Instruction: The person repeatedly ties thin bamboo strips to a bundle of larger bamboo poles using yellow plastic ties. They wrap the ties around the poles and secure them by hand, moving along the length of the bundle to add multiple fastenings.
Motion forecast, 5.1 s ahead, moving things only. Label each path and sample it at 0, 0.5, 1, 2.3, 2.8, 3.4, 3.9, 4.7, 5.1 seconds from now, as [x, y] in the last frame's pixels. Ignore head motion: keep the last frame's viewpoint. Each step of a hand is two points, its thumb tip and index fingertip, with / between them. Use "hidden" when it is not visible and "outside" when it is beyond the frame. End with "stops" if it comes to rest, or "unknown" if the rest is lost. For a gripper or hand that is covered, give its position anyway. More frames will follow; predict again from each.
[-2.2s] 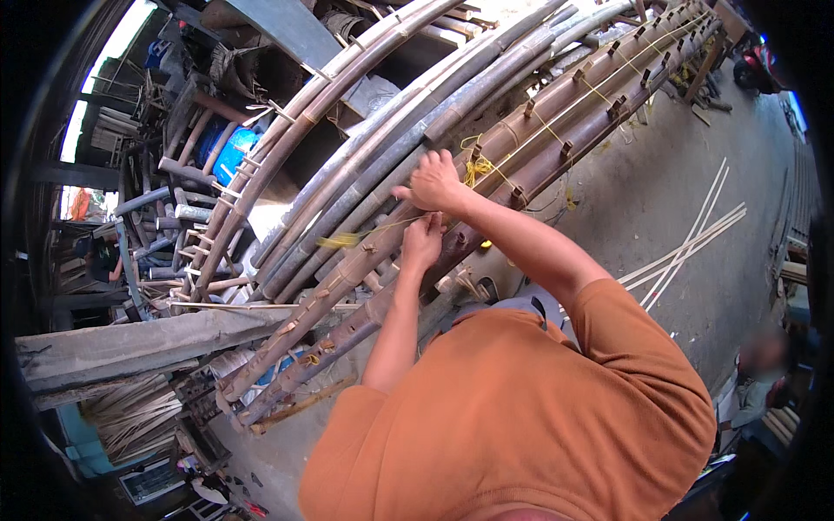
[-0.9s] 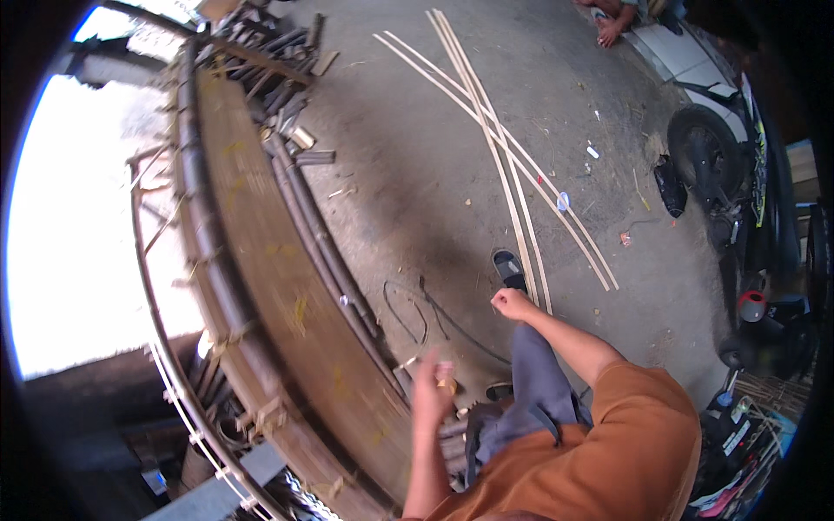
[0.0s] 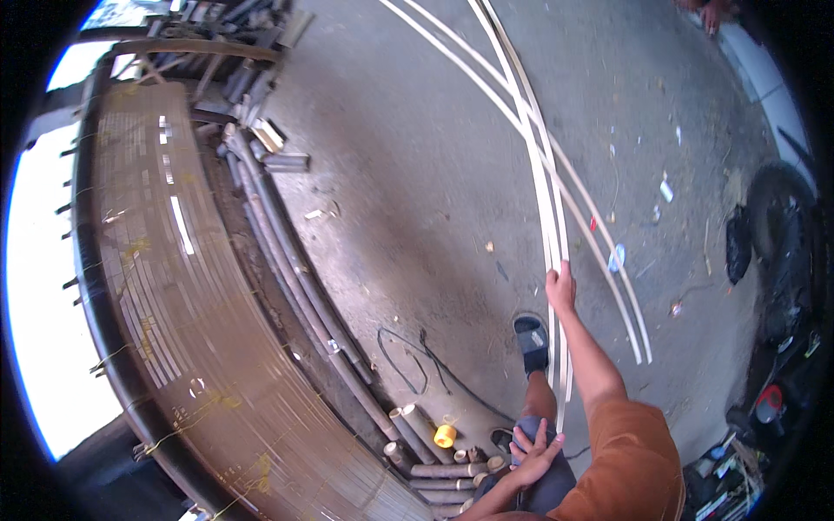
thin bamboo strip: [542, 137] hidden hidden hidden [30, 215] [35, 206] [39, 195] [49, 196] [45, 214]
left hand: [563, 437]/[541, 421] [421, 463]/[419, 438] outside [51, 272]/[56, 273] [76, 169]/[80, 174] [84, 154]/[87, 158] [87, 142]/[90, 145] [86, 139]/[93, 140] [86, 170]/[93, 169]
right hand: [554, 268]/[560, 267] [266, 201]/[288, 174] outside/[146, 512] [121, 114]/[131, 119] [129, 85]/[136, 89] [103, 106]/[110, 107] [92, 113]/[96, 118] [61, 134]/[72, 118] [82, 113]/[93, 99]

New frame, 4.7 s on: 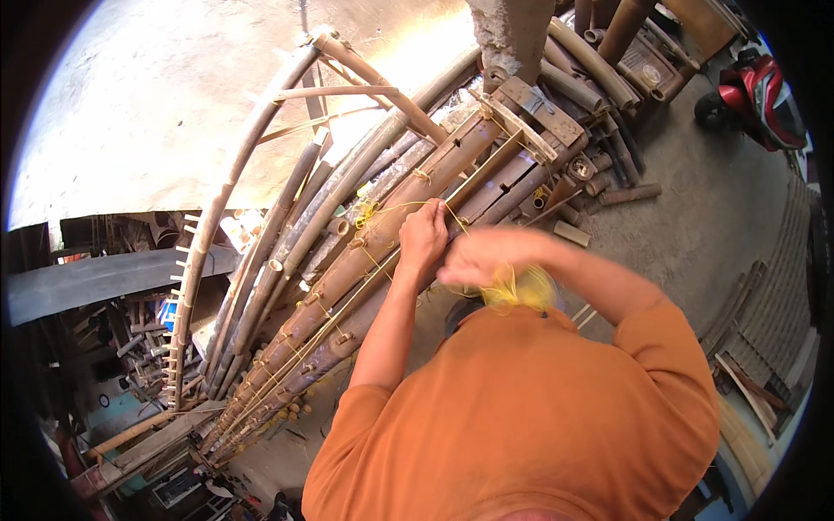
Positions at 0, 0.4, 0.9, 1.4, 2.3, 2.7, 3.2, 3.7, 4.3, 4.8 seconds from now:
thin bamboo strip: [349, 303] [332, 322] [392, 255] [383, 269] [305, 366] [303, 344] [315, 317] [312, 329] [312, 329] [305, 325]
yellow twine bundle: [366, 212] [392, 92] hidden hidden hidden hidden hidden hidden hidden hidden
yellow twine bundle: hidden hidden [652, 140] [568, 184] [576, 209] [532, 237] [532, 237] [532, 237] hidden hidden
yellow twine bundle: hidden hidden hidden hidden hidden hidden [322, 270] [331, 227] [344, 193] [355, 222]
left hand: [442, 204]/[442, 205] [401, 138]/[405, 141] [512, 154]/[502, 149] [506, 154]/[502, 157] [427, 123]/[422, 122] [381, 263]/[373, 253] [385, 258]/[384, 255] [345, 224]/[357, 226] [349, 197]/[352, 194] [345, 305]/[342, 298]
right hand: [442, 259]/[467, 261] [468, 282]/[487, 283] [561, 149]/[555, 155] [521, 179]/[538, 183] [562, 197]/[561, 198] [437, 292]/[436, 299] [328, 238]/[352, 229] [403, 322]/[421, 324] [396, 320]/[406, 321] [354, 317]/[347, 315]

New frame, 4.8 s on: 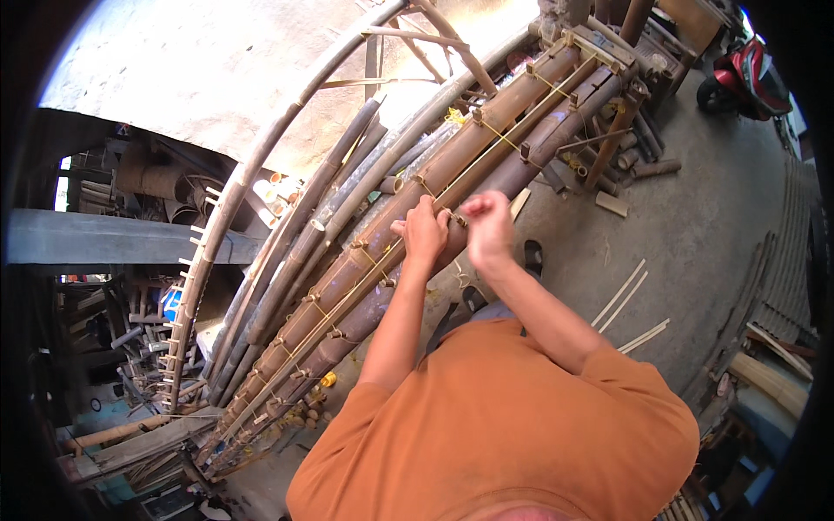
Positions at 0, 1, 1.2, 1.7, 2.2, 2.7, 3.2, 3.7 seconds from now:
thin bamboo strip: [356, 289] [371, 280] [339, 310] [339, 310] [355, 291] [375, 274] [375, 274] [391, 249]
yellow twine bundle: hidden [471, 284] [439, 281] hidden hidden hidden hidden hidden
yellow twine bundle: hidden hidden hidden hidden [320, 291] [303, 226] hidden hidden
left hand: [440, 214]/[432, 211] [425, 197]/[431, 205] [391, 147]/[402, 149] [365, 251]/[360, 246] [378, 259]/[383, 256] [339, 211]/[350, 211] [318, 289]/[318, 283] [330, 306]/[336, 303]
right hand: [471, 198]/[459, 200] [468, 276]/[484, 277] [461, 278]/[482, 281] [412, 321]/[408, 318] [331, 238]/[351, 239] [398, 327]/[415, 328] [361, 353]/[357, 352] [286, 290]/[303, 290]

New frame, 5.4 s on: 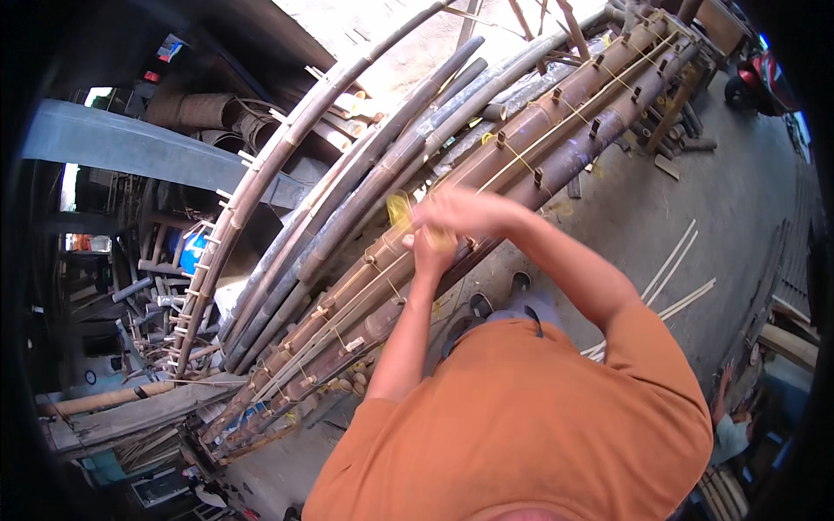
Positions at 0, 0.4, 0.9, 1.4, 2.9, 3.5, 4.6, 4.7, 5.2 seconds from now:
thin bamboo strip: [482, 190] [461, 205] [461, 205] [477, 190] [416, 252] [407, 261] [364, 298] [365, 294] [376, 289]
yellow twine bundle: [399, 211] [362, 135] hidden hidden hidden hidden hidden hidden hidden
yellow twine bundle: [440, 237] [460, 279] hidden hidden hidden hidden hidden hidden hidden
left hand: [447, 221]/[449, 221] [410, 156]/[415, 157] [369, 226]/[364, 220] [399, 271]/[391, 268] [325, 277]/[323, 269] [342, 315]/[348, 309] [289, 333]/[288, 324] [308, 353]/[305, 340] [304, 347]/[311, 344]
right hand: [420, 225]/[438, 232] [457, 291]/[473, 289] [447, 294]/[429, 317] [397, 299]/[391, 300] [367, 375]/[367, 367] [298, 303]/[319, 294] [323, 397]/[325, 395] [329, 379]/[326, 383] [263, 333]/[279, 334]

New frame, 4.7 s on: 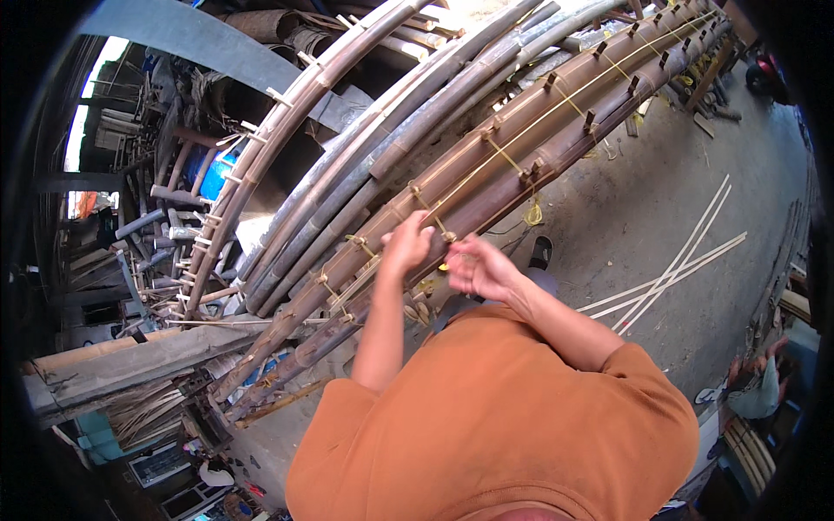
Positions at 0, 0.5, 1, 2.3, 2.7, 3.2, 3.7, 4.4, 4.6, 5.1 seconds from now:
thin bamboo strip: [534, 124] [546, 119] [555, 112] [498, 156] [502, 149] [502, 149] [469, 175] [457, 180] [455, 185] [450, 184]
yellow twine bundle: hidden hidden hidden hidden hidden hidden [368, 297] [281, 306] [277, 315] [301, 329]
yellow twine bundle: hidden hidden hidden [318, 301] [319, 297] [351, 176] hidden hidden hidden hidden
left hand: [427, 220]/[419, 207] [426, 207]/[429, 210] [395, 144]/[403, 148] [380, 254]/[383, 250] [363, 247]/[372, 249] [328, 210]/[328, 207] [347, 291]/[347, 288] stops
right hand: [472, 243]/[464, 250] [382, 171]/[399, 182] [444, 281]/[463, 282] [331, 238]/[349, 232] [395, 324]/[413, 327] [392, 328]/[390, 318] [362, 308]/[358, 307] [281, 310]/[300, 320] [277, 308]/[298, 321] [301, 305]/[320, 283]

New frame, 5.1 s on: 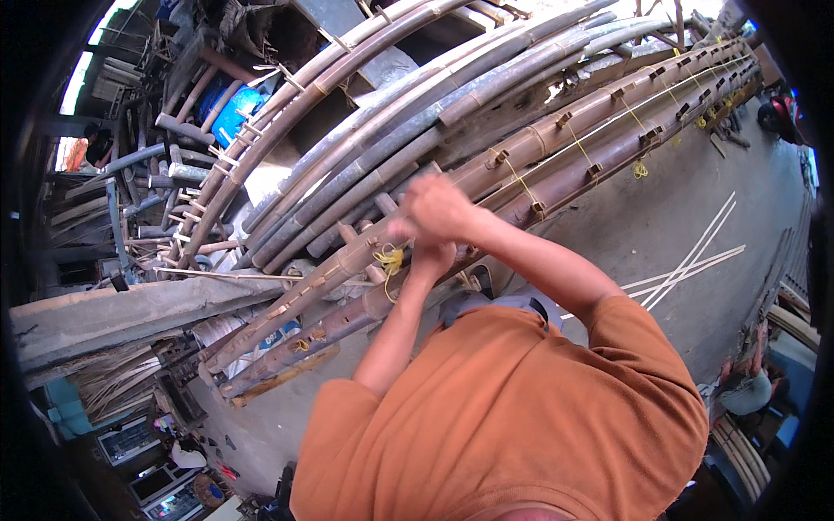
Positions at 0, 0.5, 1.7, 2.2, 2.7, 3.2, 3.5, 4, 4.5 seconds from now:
thin bamboo strip: [602, 128] [625, 123] [625, 123] [625, 123] [625, 123] [625, 123] [625, 123] [625, 123] hidden
thin bamboo strip: [678, 275] [678, 275] [678, 275] [678, 275] [678, 275] [688, 262] [755, 243] [754, 139] [670, 89]
yellow twine bundle: [390, 259] [479, 259] hidden hidden hidden hidden hidden hidden hidden
left hand: [457, 225]/[453, 217] [453, 210]/[458, 214] [699, 161]/[693, 154] [662, 243]/[654, 239] [670, 248]/[653, 247] [659, 265]/[646, 263] [658, 248]/[646, 246] [747, 190]/[741, 175] [639, 106]/[621, 125]
right hand: [403, 225]/[425, 204] [466, 290]/[483, 290] [655, 280]/[652, 279] [657, 297]/[651, 300] [645, 298]/[644, 303] [669, 294]/[666, 295] [741, 283]/[739, 284] [778, 155]/[778, 149] [700, 111]/[690, 106]

